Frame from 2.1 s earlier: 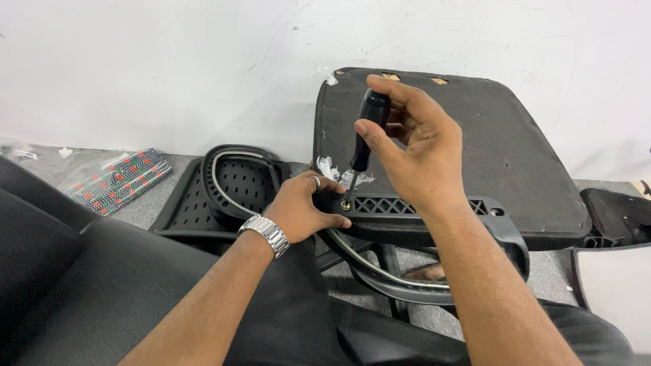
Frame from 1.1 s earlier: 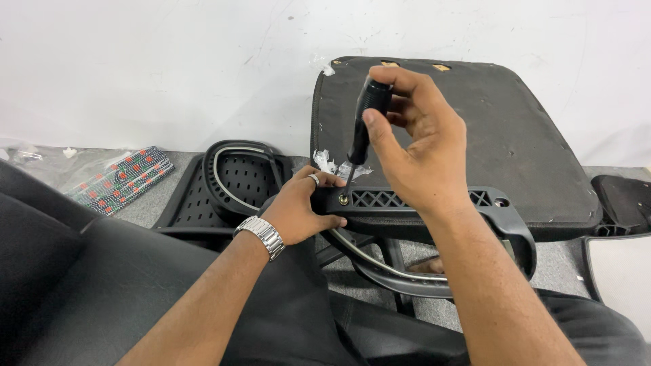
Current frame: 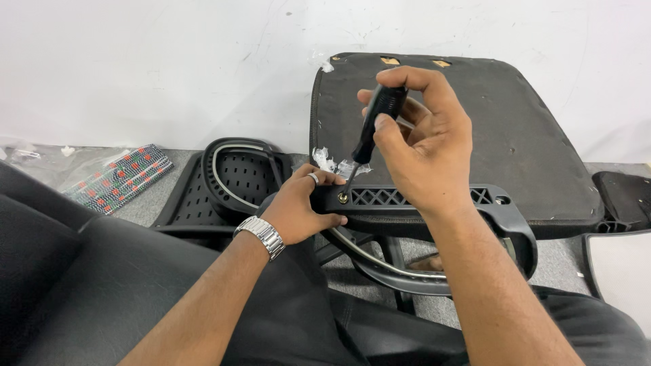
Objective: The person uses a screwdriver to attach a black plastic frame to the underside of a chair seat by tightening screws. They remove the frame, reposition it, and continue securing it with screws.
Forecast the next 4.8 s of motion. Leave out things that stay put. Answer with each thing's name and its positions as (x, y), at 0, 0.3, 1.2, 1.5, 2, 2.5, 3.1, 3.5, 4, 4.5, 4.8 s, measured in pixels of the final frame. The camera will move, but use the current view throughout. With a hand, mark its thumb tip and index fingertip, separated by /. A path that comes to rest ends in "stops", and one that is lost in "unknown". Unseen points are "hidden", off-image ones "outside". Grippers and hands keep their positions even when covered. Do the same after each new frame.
right hand: (379, 121)/(385, 86) (376, 121)/(395, 82) (354, 117)/(382, 72) (364, 119)/(380, 75) (367, 125)/(383, 83) (363, 130)/(380, 79) (359, 130)/(383, 82) (366, 118)/(387, 74) (365, 125)/(383, 85) (377, 118)/(394, 79) (378, 122)/(400, 80)

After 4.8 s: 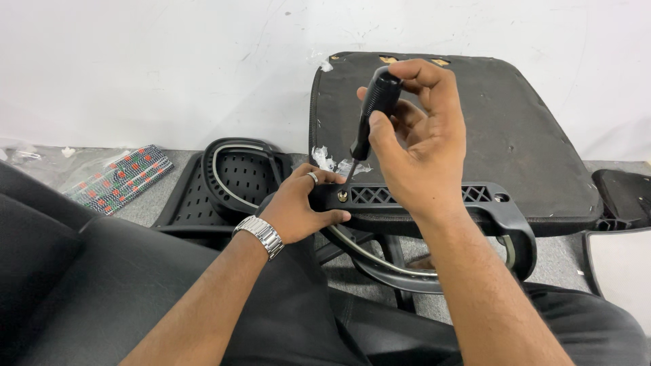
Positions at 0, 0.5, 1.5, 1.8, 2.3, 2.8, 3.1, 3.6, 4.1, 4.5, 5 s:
black-handled screwdriver: (367, 126) (373, 129) (371, 128) (374, 128) (376, 129) (377, 131) (380, 125) (383, 146) (387, 202) (387, 205) (380, 200)
left hand: (348, 219)/(339, 183) (350, 219)/(340, 183) (339, 204)/(341, 191) (339, 205)/(341, 190) (340, 203)/(342, 189) (342, 205)/(345, 188) (340, 206)/(342, 191) (340, 224)/(339, 176) stops
right hand: (376, 120)/(397, 77) (369, 120)/(398, 84) (378, 122)/(393, 75) (379, 123)/(392, 69) (364, 121)/(395, 70) (367, 133)/(401, 73) (394, 121)/(428, 59) (358, 153)/(364, 152) (344, 195)/(353, 194) (339, 198)/(349, 191) (343, 207)/(338, 190)

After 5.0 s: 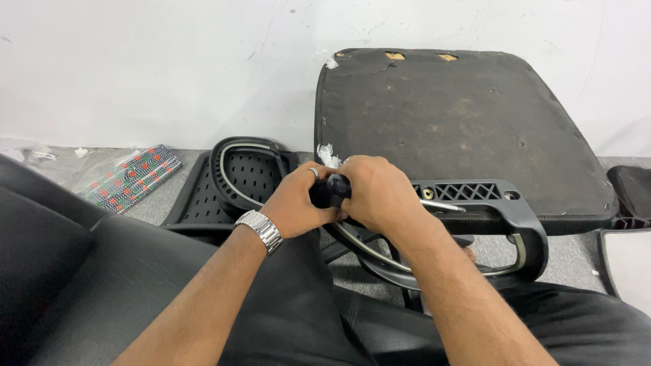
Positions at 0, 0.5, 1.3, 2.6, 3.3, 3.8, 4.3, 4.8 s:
black-handled screwdriver: (384, 195) (393, 197) (394, 194) (389, 189) (394, 196) (387, 189) (405, 166) (515, 203)
black plastic armrest frame: (428, 200) (428, 201) (429, 199) (429, 202) (428, 202) (429, 203) (432, 202) (447, 193)
left hand: (343, 216)/(338, 178) (343, 217)/(338, 178) (343, 217)/(337, 178) (343, 217)/(338, 180) (342, 218)/(337, 180) (342, 219)/(337, 180) (348, 208)/(344, 176) (444, 180)/(446, 171)
right hand: (347, 202)/(342, 185) (348, 196)/(358, 188) (349, 196)/(359, 189) (352, 201)/(357, 191) (347, 197)/(362, 190) (349, 200)/(354, 192) (360, 173)/(367, 157) (459, 184)/(469, 182)

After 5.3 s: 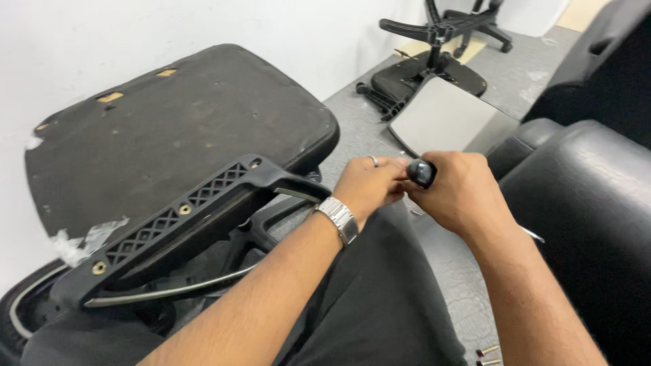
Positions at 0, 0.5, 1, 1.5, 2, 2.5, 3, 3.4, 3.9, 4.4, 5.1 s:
black-handled screwdriver: (460, 195) (535, 287) (543, 310) (547, 309) (402, 176) (266, 153) (238, 162) (207, 181) (203, 166) (217, 132) (208, 145)
black plastic armrest frame: (188, 217) (188, 217) (188, 217) (188, 217) (188, 217) (156, 231) (134, 252) (104, 276) (105, 276) (65, 276) (93, 267)
black chair seat: (178, 142) (178, 142) (178, 142) (178, 142) (178, 142) (160, 142) (175, 151) (172, 170) (162, 173) (118, 168) (118, 168)
metal screw: (254, 163) (254, 163) (254, 163) (254, 163) (254, 163) (254, 163) (254, 163) (254, 163) (254, 163) (241, 185) (222, 218)
left hand: (400, 163)/(411, 167) (462, 213)/(459, 249) (484, 228)/(466, 251) (498, 240)/(479, 256) (334, 168)/(340, 177) (214, 192)/(245, 216) (222, 212)/(236, 218) (206, 235)/(222, 242) (201, 236)/(232, 260) (232, 217)/(211, 231) (275, 257)/(215, 195)
right hand: (407, 183)/(421, 181) (477, 266)/(490, 257) (492, 300)/(493, 293) (490, 296)/(502, 295) (378, 167)/(395, 149) (242, 140)/(265, 117) (217, 146)/(235, 119) (179, 168)/(197, 140) (177, 151)/(198, 115) (194, 120)/(211, 64) (182, 138)/(202, 86)

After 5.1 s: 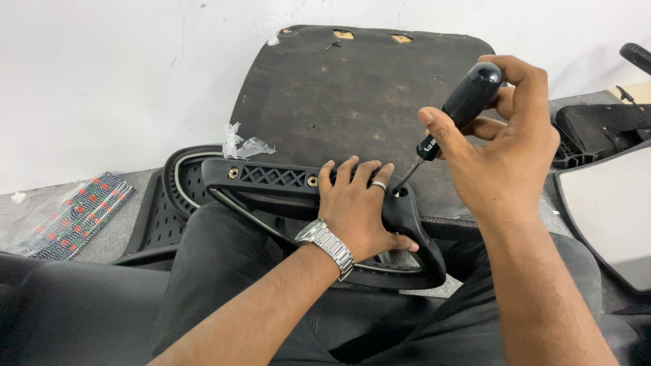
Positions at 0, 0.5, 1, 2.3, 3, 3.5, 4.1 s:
black-handled screwdriver: (448, 125) (449, 127) (448, 129) (440, 125) (437, 129) stops
left hand: (416, 252)/(387, 164) (415, 251)/(386, 166) (415, 251)/(387, 165) (416, 249)/(386, 165) (414, 249)/(384, 166) (404, 251)/(388, 163) (367, 222)/(391, 167)
right hand: (426, 107)/(487, 64) (430, 106)/(493, 65) (429, 110)/(489, 70) (424, 117)/(468, 63) (447, 118)/(471, 65) (453, 107)/(476, 64) (442, 112)/(466, 61)

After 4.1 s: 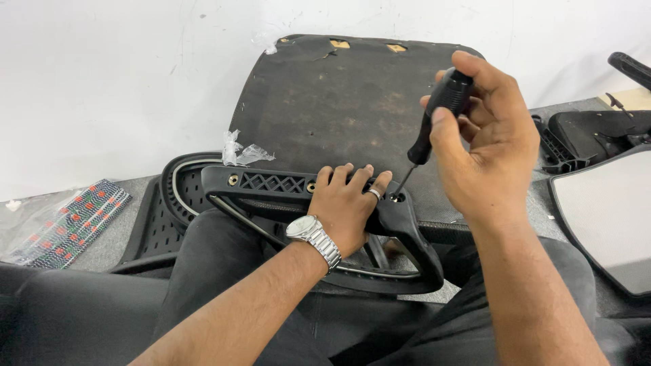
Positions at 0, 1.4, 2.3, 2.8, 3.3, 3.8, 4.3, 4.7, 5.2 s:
black-handled screwdriver: (429, 131) (433, 129) (435, 127) (437, 134) (446, 128) (438, 128) (443, 130) (436, 127) (439, 127)
right hand: (438, 116)/(461, 67) (445, 122)/(468, 66) (449, 118)/(483, 63) (438, 113)/(470, 75) (460, 113)/(486, 58) (451, 119)/(477, 71) (444, 110)/(474, 63) (455, 109)/(469, 63) (436, 112)/(466, 62)

